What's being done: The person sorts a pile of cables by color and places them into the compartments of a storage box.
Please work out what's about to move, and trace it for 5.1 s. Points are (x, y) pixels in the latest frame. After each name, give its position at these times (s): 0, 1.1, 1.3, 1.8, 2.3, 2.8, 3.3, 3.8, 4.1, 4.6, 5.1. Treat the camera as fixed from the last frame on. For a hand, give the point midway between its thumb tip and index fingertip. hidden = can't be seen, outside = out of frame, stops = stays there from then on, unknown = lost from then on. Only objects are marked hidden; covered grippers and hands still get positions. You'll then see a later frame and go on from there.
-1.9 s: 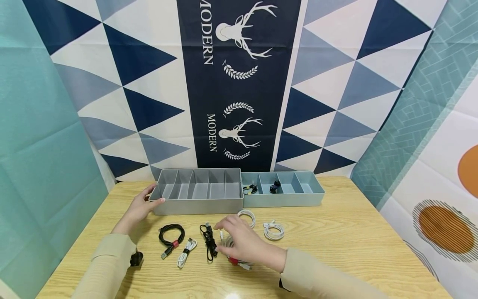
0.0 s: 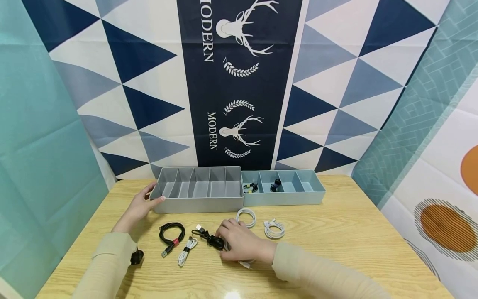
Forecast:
bundled black cable: (214, 241) (214, 239) (214, 238) (218, 235) (224, 234) (230, 232) (238, 226) (244, 219) (249, 218) (258, 209) (269, 198)
right hand: (225, 245) (230, 240) (230, 238) (233, 234) (236, 231) (241, 228) (247, 221) (255, 214) (261, 213) (271, 203) (282, 193)

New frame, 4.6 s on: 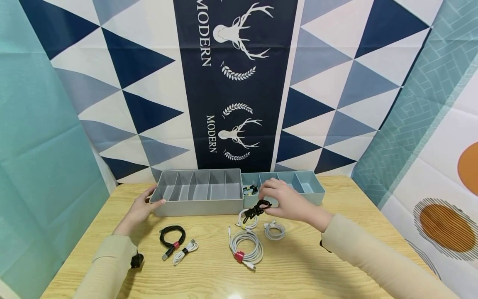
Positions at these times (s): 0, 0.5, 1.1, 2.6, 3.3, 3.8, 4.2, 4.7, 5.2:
bundled black cable: (256, 210) (267, 199) (277, 189) (292, 176) (296, 175) (297, 176) (297, 179) (295, 182) (293, 183)
right hand: (270, 205) (280, 194) (291, 185) (308, 172) (310, 173) (310, 173) (311, 175) (308, 179) (306, 180)

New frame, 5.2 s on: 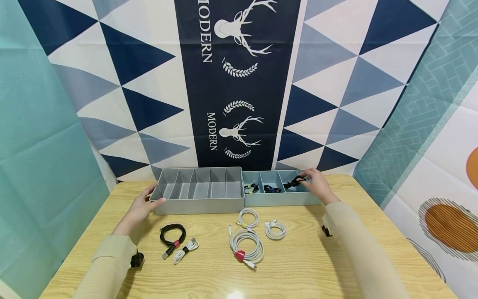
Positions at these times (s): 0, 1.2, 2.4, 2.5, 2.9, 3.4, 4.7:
right hand: (307, 179) (314, 178) (313, 173) (312, 173) (310, 172) (301, 173) (265, 189)

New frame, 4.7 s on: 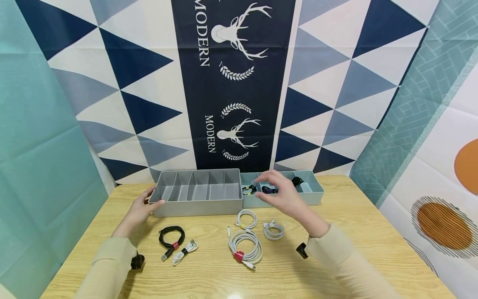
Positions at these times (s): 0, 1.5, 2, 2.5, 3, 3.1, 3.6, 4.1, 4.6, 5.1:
right hand: (262, 189) (220, 214) (205, 220) (193, 230) (191, 228) (191, 228) (189, 230) (185, 234) stops

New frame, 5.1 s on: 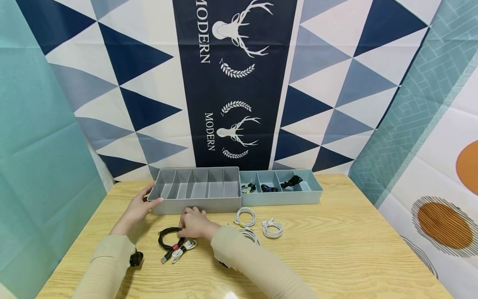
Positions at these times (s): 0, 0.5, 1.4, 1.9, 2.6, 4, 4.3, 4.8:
coiled black cable with red strap: (172, 240) (175, 241) (177, 232) (183, 228) (193, 220) (226, 199) (234, 195) (247, 189)
right hand: (187, 234) (188, 232) (186, 223) (193, 219) (203, 211) (238, 193) (247, 188) (263, 181)

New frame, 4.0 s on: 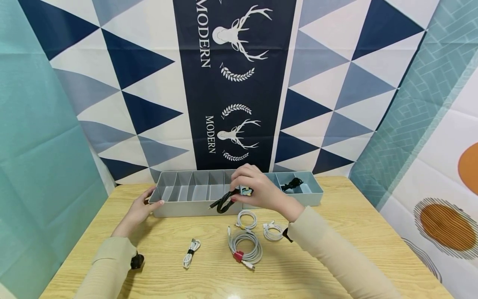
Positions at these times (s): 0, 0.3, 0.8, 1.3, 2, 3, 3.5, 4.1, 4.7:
coiled black cable with red strap: (226, 201) (234, 197) (247, 190) (264, 182) (286, 177) (308, 170) (313, 169) (317, 171) (318, 172)
right hand: (238, 195) (248, 190) (263, 183) (281, 176) (302, 169) (325, 164) (330, 164) stops

